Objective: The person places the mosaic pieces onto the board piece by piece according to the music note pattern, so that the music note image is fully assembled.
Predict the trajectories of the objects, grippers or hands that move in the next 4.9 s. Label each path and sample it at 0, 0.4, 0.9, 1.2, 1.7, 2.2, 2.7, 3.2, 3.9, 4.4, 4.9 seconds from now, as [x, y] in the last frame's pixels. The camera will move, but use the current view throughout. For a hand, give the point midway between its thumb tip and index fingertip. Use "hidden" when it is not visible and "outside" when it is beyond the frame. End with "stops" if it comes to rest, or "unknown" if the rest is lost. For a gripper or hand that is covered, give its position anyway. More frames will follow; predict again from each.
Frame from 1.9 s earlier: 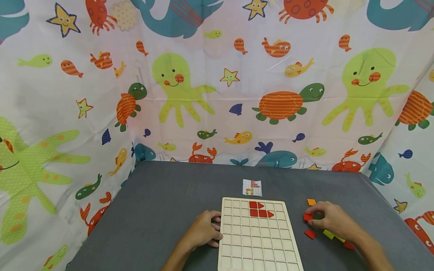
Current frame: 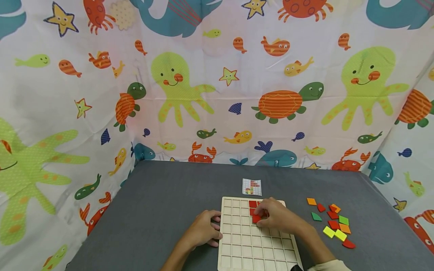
red square mosaic tile: [334, 224] [334, 224] [334, 224] [334, 224] [334, 224] [334, 224] [334, 224] [333, 222] [330, 221] [309, 218] [286, 215]
right hand: [256, 219] [255, 219] [255, 218] [262, 214] [287, 211] [313, 213] [327, 217] [328, 219] [328, 221] [309, 218] [285, 216]

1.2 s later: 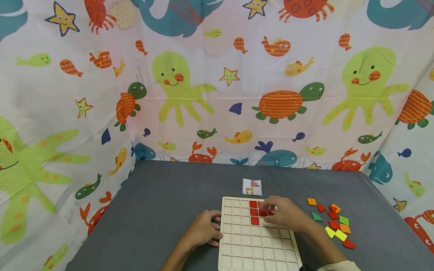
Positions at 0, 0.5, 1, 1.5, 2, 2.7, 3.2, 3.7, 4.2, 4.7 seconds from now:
red square mosaic tile: [334, 224] [334, 224] [334, 224] [334, 224] [334, 222] [330, 221] [310, 218] [287, 215] [273, 217] [266, 221]
right hand: [262, 214] [288, 211] [313, 213] [327, 217] [329, 218] [329, 221] [309, 217] [286, 216] [273, 217] [265, 221]

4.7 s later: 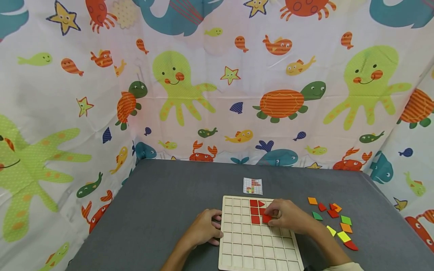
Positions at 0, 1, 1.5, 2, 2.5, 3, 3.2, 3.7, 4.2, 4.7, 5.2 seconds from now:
red square mosaic tile: [333, 214] [333, 214] [333, 214] [333, 214] [333, 214] [333, 214] [333, 214] [331, 215] [327, 215] [303, 214] [285, 214]
right hand: [266, 219] [267, 219] [286, 212] [308, 213] [321, 214] [329, 213] [330, 214] [330, 215] [326, 215] [302, 214] [285, 215]

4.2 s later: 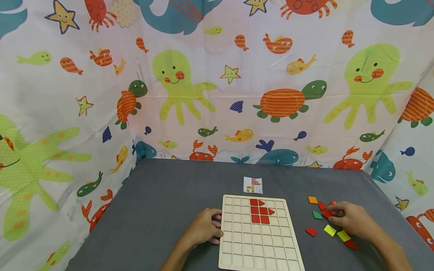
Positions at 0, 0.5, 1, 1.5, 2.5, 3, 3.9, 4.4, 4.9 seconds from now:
red square mosaic tile: [328, 214] [303, 213] [285, 213] [279, 218] [274, 220] stops
right hand: [326, 214] [302, 213] [285, 214] [279, 218] [275, 219] [288, 210] [329, 201] [329, 206] [329, 210]

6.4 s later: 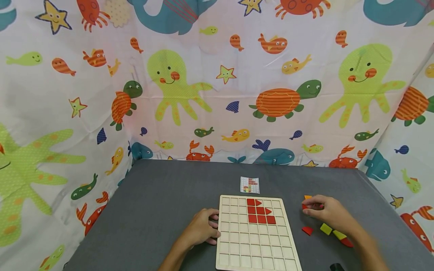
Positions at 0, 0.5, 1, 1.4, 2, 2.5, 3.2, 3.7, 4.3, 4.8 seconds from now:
red triangular mosaic tile: [304, 207] [288, 212] [280, 218] stops
orange square mosaic tile: [308, 197] [308, 197] [308, 197] [308, 197] [308, 197] [308, 197] [309, 198] [309, 205] [307, 209] [297, 209]
right hand: [302, 207] [285, 212] [277, 219] [277, 220] [278, 219] [288, 208] [305, 201] [306, 205] [306, 209] [297, 211]

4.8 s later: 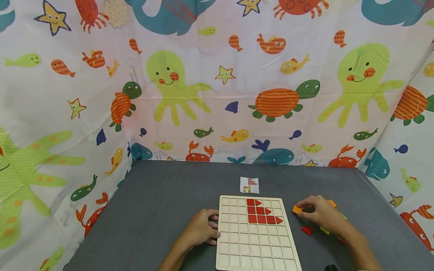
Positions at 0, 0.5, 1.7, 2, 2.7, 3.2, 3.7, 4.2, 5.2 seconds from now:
orange square mosaic tile: [297, 209] [281, 214] [255, 226] stops
right hand: [297, 210] [280, 214] [255, 226] [254, 226] [255, 227] [260, 225] [281, 218] [308, 212] [338, 212]

